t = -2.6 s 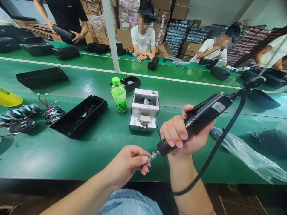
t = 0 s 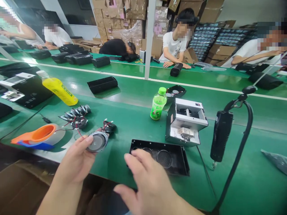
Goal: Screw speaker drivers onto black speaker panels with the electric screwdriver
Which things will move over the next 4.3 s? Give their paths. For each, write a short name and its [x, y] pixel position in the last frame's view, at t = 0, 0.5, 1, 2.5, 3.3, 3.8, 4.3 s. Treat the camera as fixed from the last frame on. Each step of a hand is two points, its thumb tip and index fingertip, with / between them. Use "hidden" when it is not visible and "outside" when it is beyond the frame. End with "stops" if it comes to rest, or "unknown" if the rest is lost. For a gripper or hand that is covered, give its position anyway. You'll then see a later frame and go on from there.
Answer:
black speaker panel: [161, 158] [161, 158] [152, 156] [153, 157] [155, 158] stops
speaker driver with red wire: [97, 142] [159, 158] [166, 157] [160, 153] [162, 156] [165, 155] [167, 156]
left hand: [96, 133]/[95, 138] [135, 176]/[127, 139] [143, 167]/[139, 137] [144, 166]/[140, 138] [112, 138]/[94, 126] unknown
right hand: [120, 191]/[128, 157] [159, 166]/[156, 146] [170, 164]/[162, 152] [156, 155]/[161, 159] [168, 154]/[169, 159] [168, 153]/[167, 157] [168, 163]/[164, 153]

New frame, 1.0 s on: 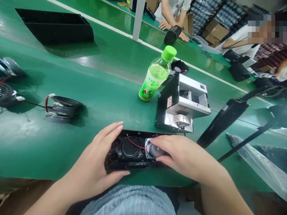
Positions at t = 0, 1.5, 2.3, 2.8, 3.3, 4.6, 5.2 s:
speaker driver with red wire: [155, 149] [149, 145] [152, 149] [153, 148] stops
speaker driver with red wire: [64, 105] [64, 105] [64, 105] hidden hidden [135, 145] [137, 145]
left hand: [125, 164]/[121, 128] [127, 164]/[122, 129] [72, 128]/[21, 107] unknown
right hand: [158, 156]/[150, 143] [144, 149]/[149, 152] [158, 147]/[159, 153] [159, 146]/[157, 150] [157, 155]/[152, 144] [159, 155]/[153, 149] [160, 155]/[153, 150]

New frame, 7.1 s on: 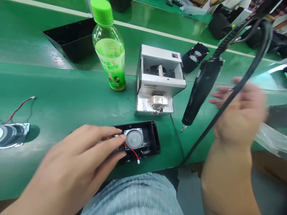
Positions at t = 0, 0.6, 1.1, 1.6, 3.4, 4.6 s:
black electric screwdriver: [203, 90] [257, 92] outside hidden hidden hidden
left hand: [116, 150]/[123, 139] [135, 143]/[135, 135] [132, 140]/[134, 136] [130, 143]/[135, 138] [132, 143]/[134, 139] [130, 143]/[135, 135]
right hand: [217, 93]/[212, 81] [265, 91]/[226, 85] unknown

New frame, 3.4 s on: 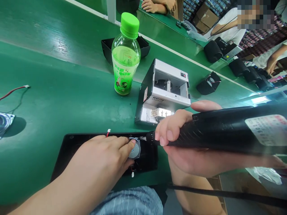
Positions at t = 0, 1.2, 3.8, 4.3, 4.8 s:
left hand: [129, 153]/[131, 148] [127, 152]/[133, 144] [142, 172]/[147, 178] [142, 179]/[150, 177] [129, 155]/[132, 147]

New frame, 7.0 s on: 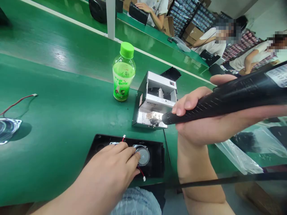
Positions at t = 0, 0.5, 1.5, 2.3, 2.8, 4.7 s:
black electric screwdriver: [229, 99] [221, 100] [189, 140] [182, 137] hidden hidden
left hand: [140, 164]/[140, 158] [144, 181]/[138, 167] [136, 179]/[136, 172] [130, 164]/[138, 161] unknown

